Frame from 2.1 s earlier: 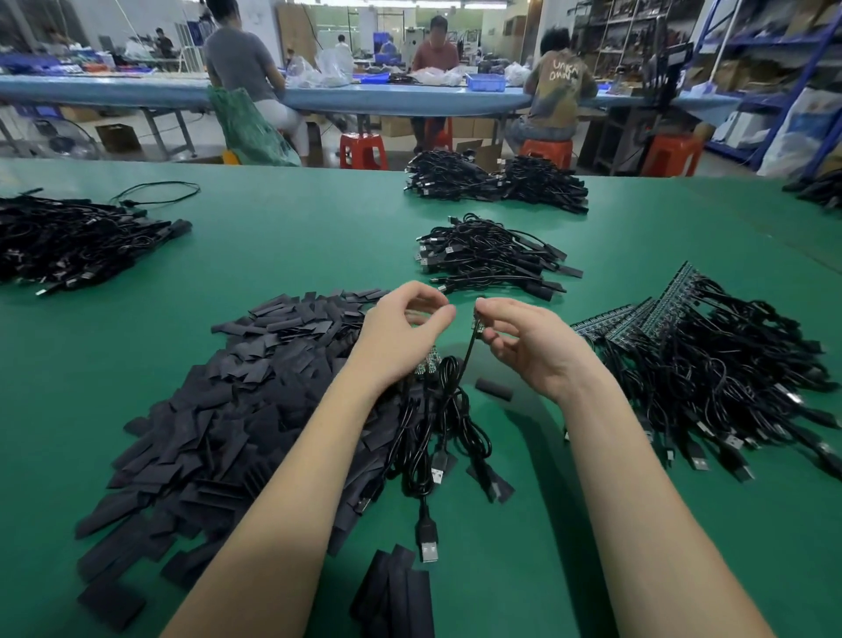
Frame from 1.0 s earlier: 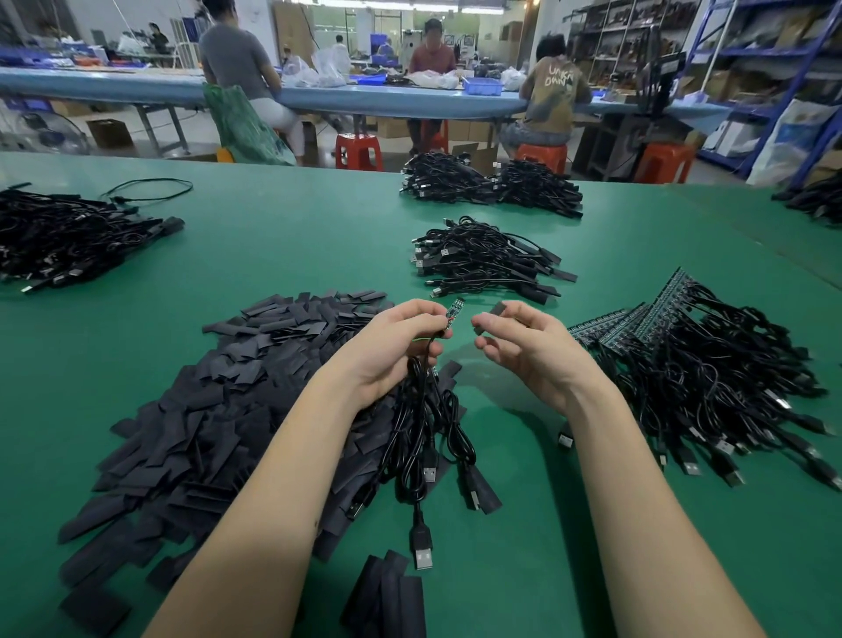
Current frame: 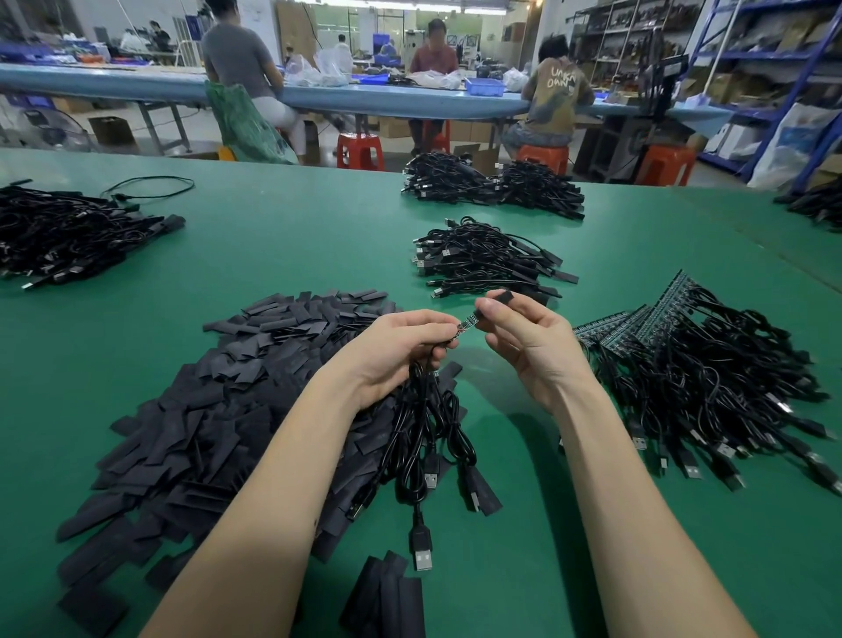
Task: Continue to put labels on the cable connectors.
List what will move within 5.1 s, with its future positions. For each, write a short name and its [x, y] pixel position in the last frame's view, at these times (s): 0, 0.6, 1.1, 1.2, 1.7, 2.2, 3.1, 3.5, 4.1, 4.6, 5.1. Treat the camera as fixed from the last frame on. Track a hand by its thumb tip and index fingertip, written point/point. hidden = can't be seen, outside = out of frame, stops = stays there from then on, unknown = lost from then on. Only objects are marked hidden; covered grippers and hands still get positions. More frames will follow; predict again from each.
black coiled USB cable with small circuit board: [425, 399] [428, 403] [427, 406] [428, 406] [428, 396] [429, 396] [437, 394] [432, 393] [457, 349] [483, 252] [480, 262]
flat black label sleeve: [493, 305] [483, 316] [477, 326] [479, 324] [496, 320] [489, 322] [476, 315] [471, 318] [530, 300] hidden hidden
left hand: [455, 334]/[463, 331] [449, 342]/[457, 337] [447, 347]/[455, 343] [450, 344]/[454, 337] [462, 344]/[465, 336] [460, 344]/[461, 338] [466, 337]/[462, 326] [464, 336]/[457, 329] [479, 341]/[455, 316] [486, 261]/[486, 252] [479, 273]/[482, 260]
right hand: [479, 304]/[483, 295] [474, 326]/[477, 310] [464, 336]/[469, 322] [468, 331]/[466, 317] [486, 320]/[482, 317] [479, 322]/[471, 318] [478, 304]/[478, 288] [474, 311]/[473, 296] [533, 288]/[535, 290] [548, 310]/[515, 310] [532, 306]/[503, 312]

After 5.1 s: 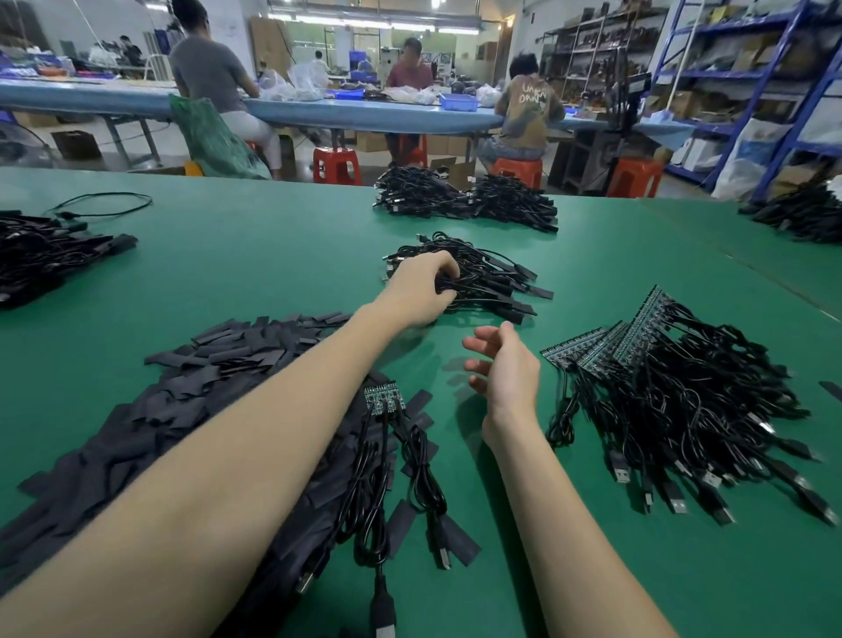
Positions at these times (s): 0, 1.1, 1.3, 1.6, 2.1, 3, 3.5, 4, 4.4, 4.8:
black coiled USB cable with small circuit board: [422, 474] [424, 465] [423, 469] [416, 463] [416, 426] [411, 426] [417, 439] [418, 441] [417, 448] [417, 455]
black coiled USB cable with small circuit board: [372, 513] [383, 501] [379, 506] [370, 517] [384, 540] stops
black coiled USB cable with small circuit board: [350, 493] [368, 465] [366, 467] [365, 468] [375, 495] stops
flat black label sleeve: [417, 403] hidden hidden hidden hidden [439, 403] [454, 363] [464, 344] [479, 322] [475, 320]
left hand: [450, 292]/[452, 278] [416, 341]/[418, 341] [419, 342]/[420, 343] [406, 338]/[416, 339] [420, 341]/[420, 339] [410, 342]/[413, 339] [428, 355]/[430, 355] [433, 357]/[435, 357] [437, 360]/[437, 360] [441, 363]/[447, 364]
right hand: [504, 327]/[474, 335] [412, 355]/[411, 346] [414, 355]/[411, 345] [410, 347]/[402, 343] [426, 329]/[431, 323] [451, 407]/[450, 405] [436, 357]/[444, 361] [449, 354]/[467, 350] [466, 326]/[472, 319] [465, 319]/[462, 313]

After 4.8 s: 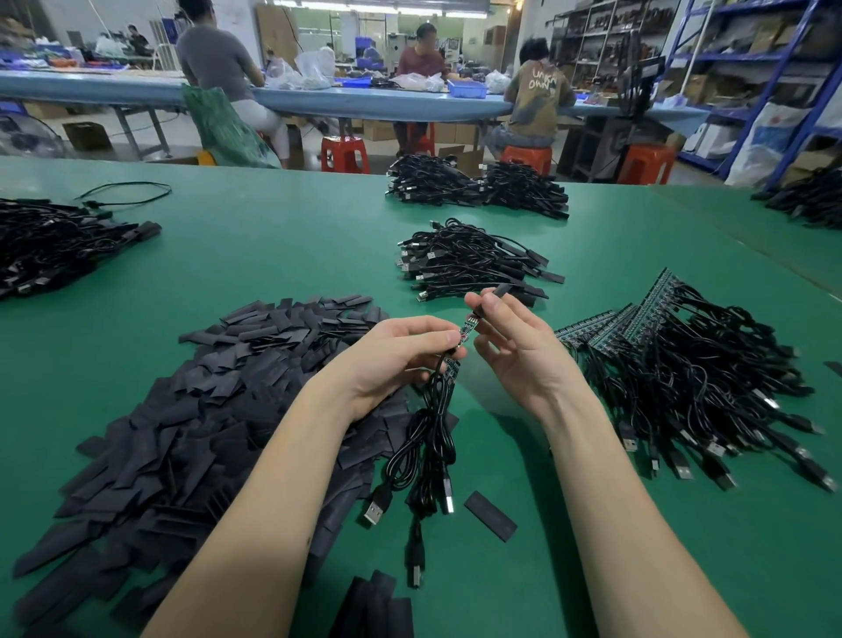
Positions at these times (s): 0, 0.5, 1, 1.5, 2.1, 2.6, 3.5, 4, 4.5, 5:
black coiled USB cable with small circuit board: [439, 421] [438, 419] [438, 419] [438, 422] [442, 405] [442, 398] [441, 399] [443, 399] stops
flat black label sleeve: [492, 299] [489, 301] [490, 306] [480, 319] [491, 318] [495, 318] [482, 322] [483, 319] [474, 313] [466, 312]
left hand: [461, 338]/[466, 340] [463, 336]/[466, 336] [457, 344]/[463, 339] [454, 346]/[463, 342] [463, 347]/[458, 335] [458, 340]/[463, 327] [456, 344]/[459, 334] [463, 341]/[451, 330] stops
right hand: [484, 296]/[480, 292] [477, 299]/[476, 295] [485, 311]/[479, 300] [471, 330]/[470, 315] [485, 321]/[483, 310] [489, 321]/[484, 311] [473, 326]/[469, 315] [472, 321]/[464, 313] [476, 305]/[475, 284] [464, 311]/[469, 289]

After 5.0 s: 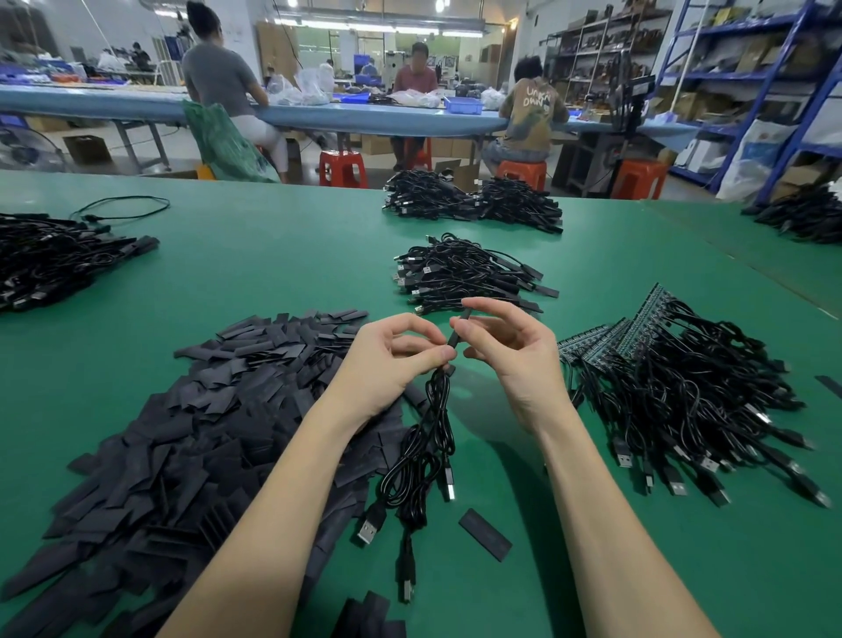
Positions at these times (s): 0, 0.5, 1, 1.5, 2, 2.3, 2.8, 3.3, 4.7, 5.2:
black coiled USB cable with small circuit board: [439, 412] [441, 413] [451, 397] [471, 272] [474, 276] hidden hidden hidden hidden hidden
black coiled USB cable with small circuit board: [412, 497] [412, 497] [412, 497] [412, 497] [412, 497] [412, 497] [410, 487] [410, 472] [407, 462] [405, 468]
black coiled USB cable with small circuit board: [397, 472] [397, 472] [397, 472] [397, 472] [397, 472] [397, 472] [394, 467] [399, 448] [389, 472] [389, 472]
flat black label sleeve: [459, 329] [464, 330] [486, 319] [520, 242] hidden hidden hidden hidden hidden hidden
flat black label sleeve: hidden hidden hidden [443, 375] [443, 375] [443, 375] hidden hidden [454, 388] [469, 334]
left hand: [453, 355]/[445, 344] [456, 356]/[447, 346] [482, 376]/[460, 352] [483, 282]/[480, 270] [466, 284]/[472, 264] [456, 301]/[450, 269] [445, 354]/[443, 354] [448, 353]/[450, 349] [427, 352]/[430, 348] [434, 354]/[440, 348]
right hand: [456, 328]/[462, 306] [461, 328]/[468, 310] [484, 316]/[495, 298] [504, 322]/[517, 315] [474, 343]/[475, 339] [472, 347]/[469, 345] [446, 368]/[454, 369] [450, 343]/[442, 345] [449, 386]/[456, 384] [466, 324]/[479, 326]

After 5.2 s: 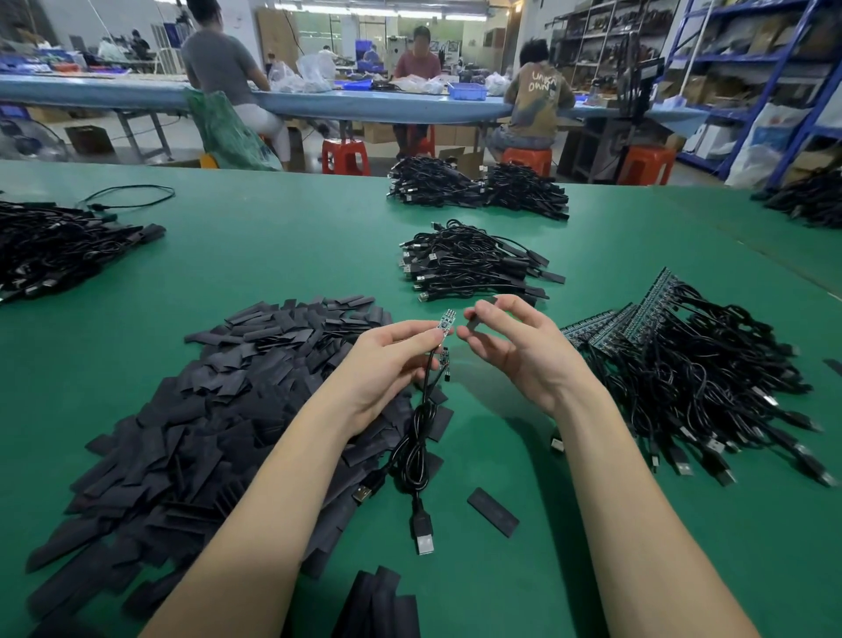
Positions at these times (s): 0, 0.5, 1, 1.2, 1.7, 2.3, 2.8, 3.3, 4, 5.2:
black coiled USB cable with small circuit board: [416, 447] [406, 449] [391, 463] [384, 467] [384, 461] [402, 441] [401, 439] [407, 434] [451, 367] hidden
flat black label sleeve: [479, 316] [488, 302] [478, 311] [474, 327] [465, 327] [465, 322] [458, 325] [452, 322] [541, 302] hidden
left hand: [443, 336]/[450, 330] [447, 338]/[453, 336] [446, 351]/[446, 345] [446, 359]/[450, 353] [442, 344]/[431, 334] [451, 348]/[451, 341] [450, 344]/[440, 340] [453, 341]/[446, 333] [471, 351]/[460, 330] [444, 302]/[442, 301]
right hand: [476, 306]/[488, 308] [482, 302]/[479, 290] [472, 314]/[469, 300] [474, 328]/[466, 312] [463, 327]/[461, 317] [461, 318]/[457, 320] [452, 321]/[444, 322] [453, 313]/[455, 297] [557, 295]/[541, 298] [472, 332]/[463, 341]

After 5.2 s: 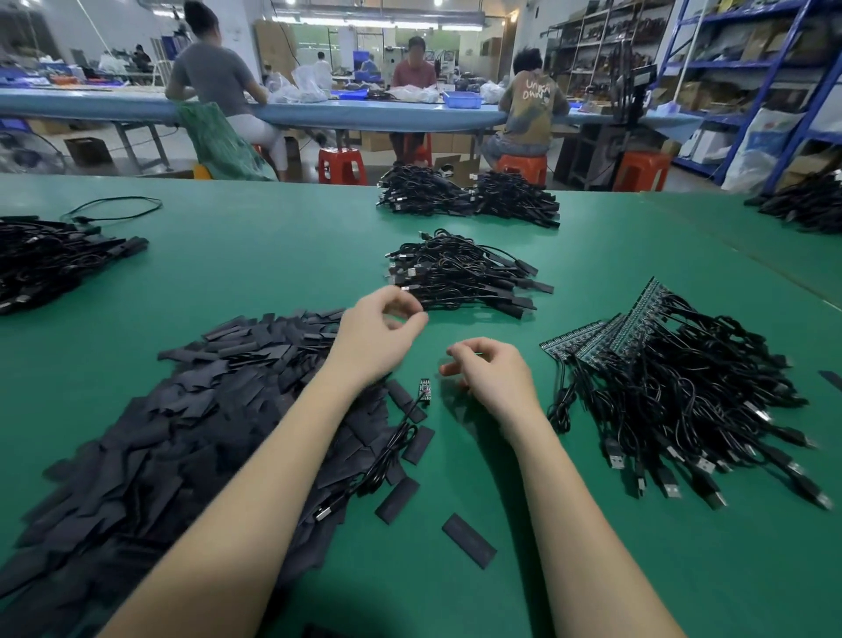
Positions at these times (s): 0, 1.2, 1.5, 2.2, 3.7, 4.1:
black coiled USB cable with small circuit board: [383, 460] [387, 487] [385, 444] [370, 434] [360, 447] [364, 447]
flat black label sleeve: hidden hidden hidden [433, 349] [454, 334] [440, 340]
left hand: [423, 316]/[421, 316] [414, 345]/[418, 347] [419, 347]/[418, 343] [398, 342]/[399, 336] [410, 356]/[420, 350] [411, 352]/[417, 345]
right hand: [453, 347]/[444, 356] [422, 398]/[426, 395] [423, 333]/[426, 325] [416, 365]/[431, 360] [442, 343]/[446, 324] [428, 355]/[434, 333]

